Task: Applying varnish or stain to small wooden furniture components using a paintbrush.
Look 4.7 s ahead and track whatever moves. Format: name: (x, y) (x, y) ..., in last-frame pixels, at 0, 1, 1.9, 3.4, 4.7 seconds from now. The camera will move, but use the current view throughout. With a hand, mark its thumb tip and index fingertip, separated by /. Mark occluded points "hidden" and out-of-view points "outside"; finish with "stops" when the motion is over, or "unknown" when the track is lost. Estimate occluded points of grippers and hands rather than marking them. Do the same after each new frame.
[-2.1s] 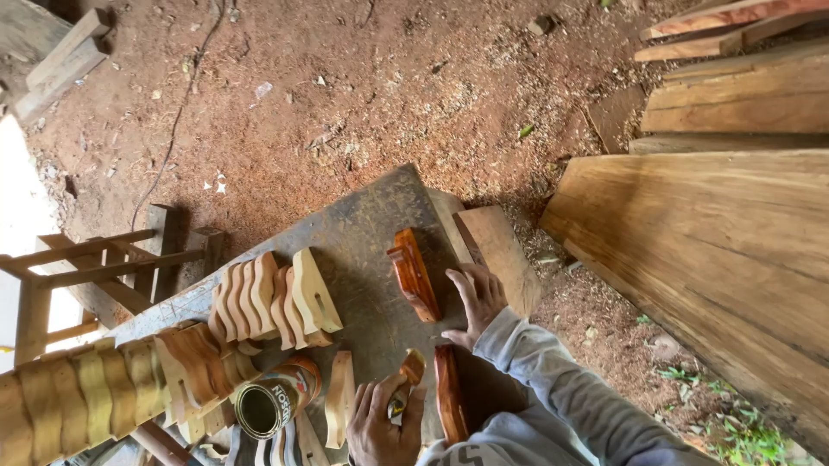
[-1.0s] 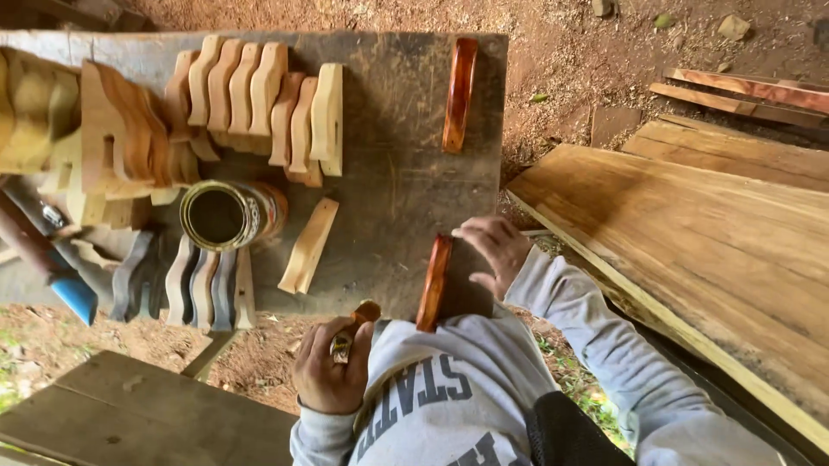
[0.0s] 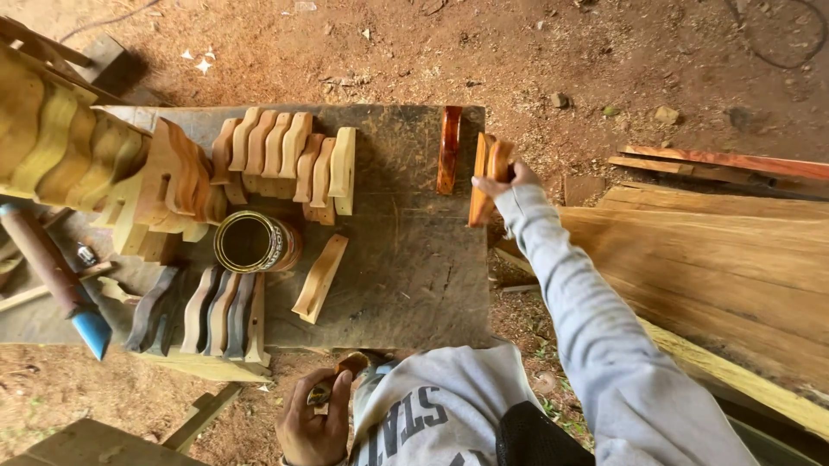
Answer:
paintbrush: (339, 375) (304, 390) (300, 347) (255, 241) (205, 272)
forked wooden piece: (320, 277) (331, 300) (407, 325) (421, 350) (227, 332)
left hand: (346, 378)/(333, 375) (312, 395)/(299, 388) (273, 356)/(280, 346) (280, 245)/(272, 240) (174, 272)/(186, 278)
right hand: (476, 184)/(494, 176) (368, 289)/(340, 266) (439, 336)/(439, 292) (465, 345)/(465, 321) (348, 302)/(357, 260)

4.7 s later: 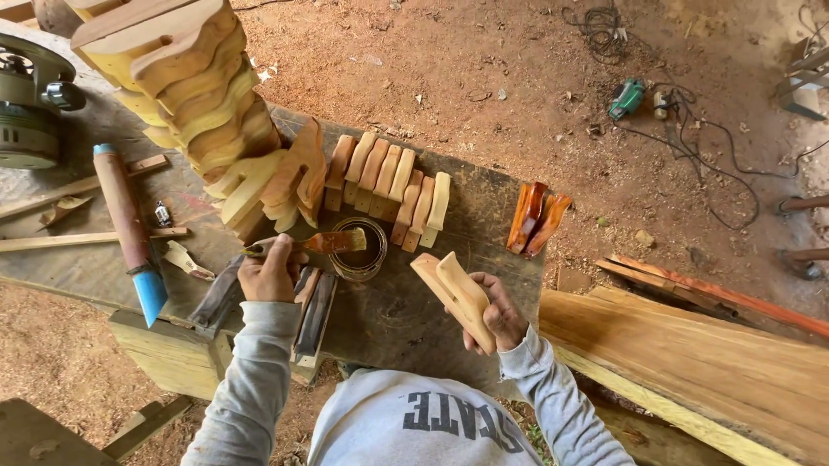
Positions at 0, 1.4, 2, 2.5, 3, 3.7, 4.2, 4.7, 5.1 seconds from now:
paintbrush: (308, 245) (456, 220) (464, 222) (498, 250) (515, 253) (508, 280) (463, 220) (525, 255) (528, 254)
forked wooden piece: (457, 300) (500, 283) (510, 289) (510, 297) (523, 293) (518, 272) (497, 266) (518, 268) (523, 253)
left hand: (281, 236)/(285, 245) (445, 197)/(446, 211) (445, 193)/(446, 203) (486, 227)/(484, 243) (511, 242)/(511, 259) (502, 282)/(502, 277) (456, 223)/(459, 218) (528, 257)/(526, 256) (528, 249)/(524, 245)
right hand: (493, 304)/(469, 272) (542, 305)/(501, 277) (549, 310)/(507, 281) (547, 314)/(504, 277) (561, 306)/(516, 267) (556, 284)/(504, 267) (486, 316)/(511, 259) (506, 309)/(535, 262) (513, 280)/(551, 257)

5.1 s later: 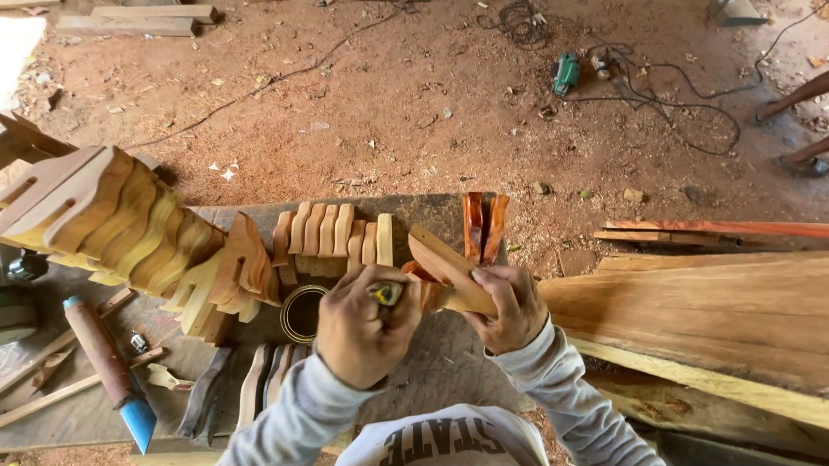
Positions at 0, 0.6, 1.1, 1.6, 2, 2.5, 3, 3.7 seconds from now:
paintbrush: (412, 294) (363, 274) (359, 265) (350, 266) (395, 286) (426, 296) (449, 327) (359, 236)
forked wooden piece: (453, 276) (467, 286) (469, 297) (475, 294) (474, 285) (471, 287) (466, 290) (473, 287)
left hand: (412, 288)/(405, 286) (346, 259)/(353, 277) (350, 243)/(344, 270) (337, 244)/(331, 263) (394, 286)/(387, 282) (430, 304)/(427, 298) (463, 325)/(470, 329) (352, 238)/(348, 267)
right hand: (457, 304)/(477, 273) (474, 309)/(490, 286) (481, 313)/(502, 298) (480, 313)/(509, 292) (478, 314)/(498, 286) (471, 314)/(497, 288) (470, 316)/(492, 292) (480, 326)/(498, 299)

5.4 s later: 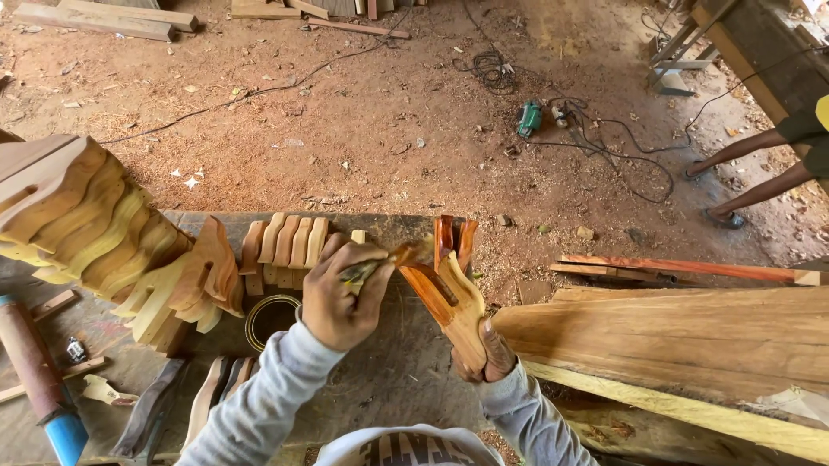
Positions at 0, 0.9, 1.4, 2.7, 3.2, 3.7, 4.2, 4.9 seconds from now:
paintbrush: (389, 260) (398, 267) (406, 290) (398, 270) (438, 295) (405, 283) (367, 241) (424, 300)
forked wooden piece: (452, 308) (450, 305) (449, 303) (442, 313) (443, 319) (455, 332) (462, 324) (472, 310)
left hand: (392, 267)/(392, 261) (405, 274)/(401, 274) (407, 288)/(403, 288) (405, 265)/(403, 269) (437, 279)/(433, 276) (396, 274)/(388, 276) (358, 231)/(357, 230) (421, 295)/(418, 290)
right hand: (482, 326)/(443, 253) (458, 333)/(465, 323) (455, 332)/(461, 320) (446, 345)/(474, 306) (445, 351)/(469, 312) (477, 369)/(466, 334) (492, 367)/(472, 338) (501, 332)/(467, 323)

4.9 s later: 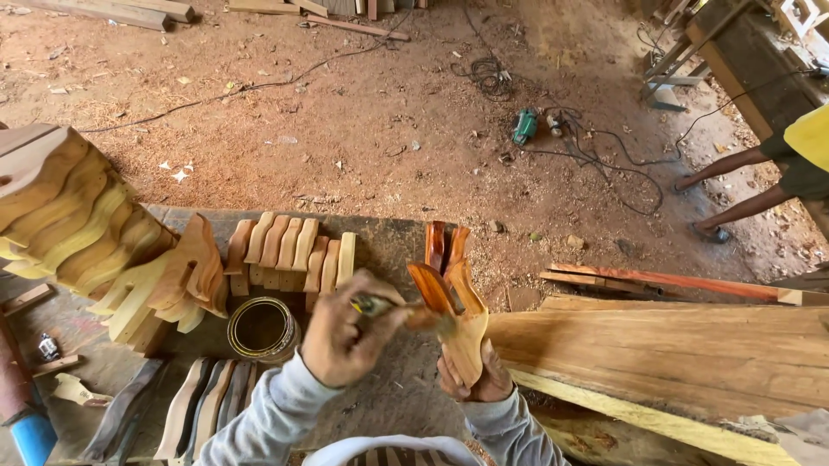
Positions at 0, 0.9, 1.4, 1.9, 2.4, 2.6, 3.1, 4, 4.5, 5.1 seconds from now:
paintbrush: (404, 315) (400, 347) (400, 340) (245, 325) (228, 319) (238, 315) (210, 326) (344, 344) (370, 333) (382, 329)
forked wooden piece: (457, 318) (435, 319) (404, 310) (436, 313) (464, 322) (456, 330) (453, 333) (435, 334) (426, 337) (424, 340)
left hand: (401, 310)/(398, 304) (403, 359)/(397, 347) (394, 334)/(389, 327) (240, 315)/(235, 319) (220, 312)/(216, 317) (230, 308)/(225, 314) (200, 317)/(198, 330) (309, 355)/(312, 347) (350, 340)/(348, 332) (359, 333)/(359, 326)
right hand: (487, 342)/(453, 332) (457, 354)/(434, 345) (427, 352)/(419, 329) (461, 352)/(452, 322) (491, 337)/(501, 335) (475, 341)/(483, 332) (477, 344)/(480, 329) (456, 342)/(451, 303) (447, 339)/(445, 301) (439, 344)/(438, 306)

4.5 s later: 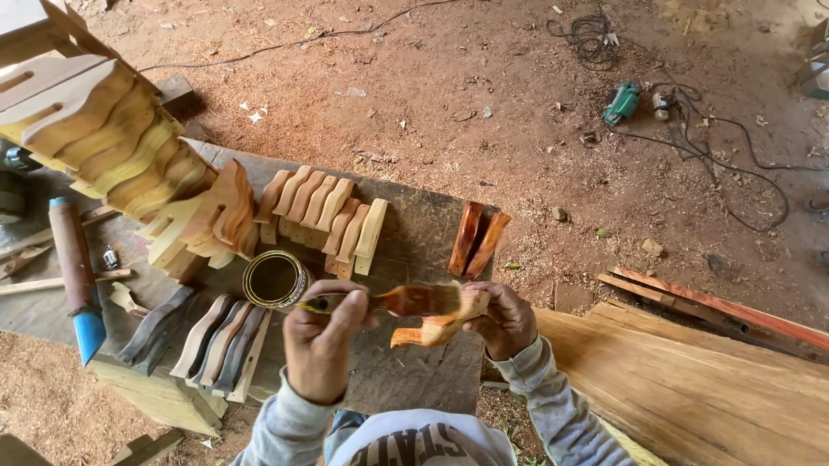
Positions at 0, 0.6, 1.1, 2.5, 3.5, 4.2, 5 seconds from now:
paintbrush: (381, 302) (392, 301) (385, 304) (427, 284) (380, 309) (391, 318) (413, 310)
forked wooden piece: (443, 318) (440, 321) (450, 317) (444, 320) (437, 318) (445, 297) (449, 296)
left hand: (360, 304)/(360, 296) (368, 300)/(370, 293) (362, 301)/(363, 297) (429, 278)/(425, 278) (370, 311)/(365, 308) (371, 309)/(368, 312) (407, 307)/(400, 305)
right hand: (464, 326)/(470, 288) (454, 329)/(462, 291) (474, 326)/(479, 288) (436, 325)/(459, 279) (460, 308)/(460, 280) (474, 303)/(482, 275) (459, 302)/(477, 295)

